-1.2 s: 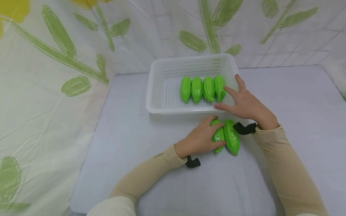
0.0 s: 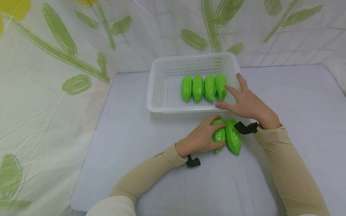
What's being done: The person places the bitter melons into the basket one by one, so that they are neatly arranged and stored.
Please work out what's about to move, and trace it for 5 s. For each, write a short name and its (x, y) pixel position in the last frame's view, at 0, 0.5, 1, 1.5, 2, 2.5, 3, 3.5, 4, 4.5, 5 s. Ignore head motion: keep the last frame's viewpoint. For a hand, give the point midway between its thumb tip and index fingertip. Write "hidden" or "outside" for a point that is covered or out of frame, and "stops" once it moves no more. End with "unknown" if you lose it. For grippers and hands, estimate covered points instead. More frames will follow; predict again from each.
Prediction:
green bitter melon: (218, 136) (219, 138) (221, 141) (212, 123) (196, 94) (193, 84) (187, 78) (180, 81) (178, 85) (177, 87) (177, 87)
left hand: (223, 135) (224, 138) (228, 142) (220, 123) (202, 92) (198, 78) (191, 73) (184, 77) (182, 81) stops

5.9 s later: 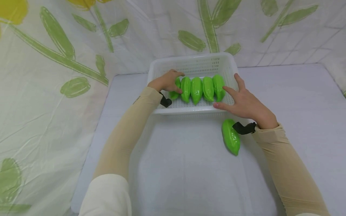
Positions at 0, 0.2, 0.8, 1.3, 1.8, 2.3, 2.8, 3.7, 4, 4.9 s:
left hand: (182, 84) (182, 84) (182, 84) (183, 80) (190, 78) (207, 100) (216, 123) (224, 141) (229, 138) (236, 131)

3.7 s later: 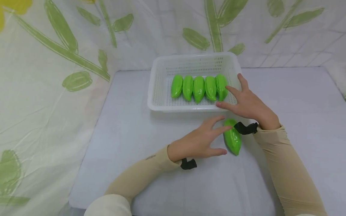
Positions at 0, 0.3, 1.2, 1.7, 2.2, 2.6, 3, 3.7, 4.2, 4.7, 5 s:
green bitter melon: (232, 136) (232, 136) (232, 137) (231, 136) (229, 137) (226, 137) (220, 134) (205, 116) (184, 82) (176, 70) hidden
left hand: (227, 141) (231, 138) (238, 131) (235, 132) (233, 134) (230, 137) (223, 135) (209, 119) (186, 86) (180, 72) unknown

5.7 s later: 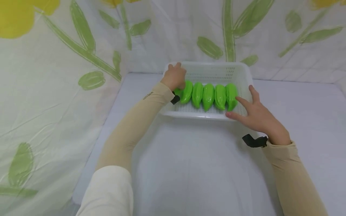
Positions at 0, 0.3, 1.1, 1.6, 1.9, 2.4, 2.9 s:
left hand: (179, 80) (178, 83) (180, 88) (188, 83) (189, 81) (188, 98) unknown

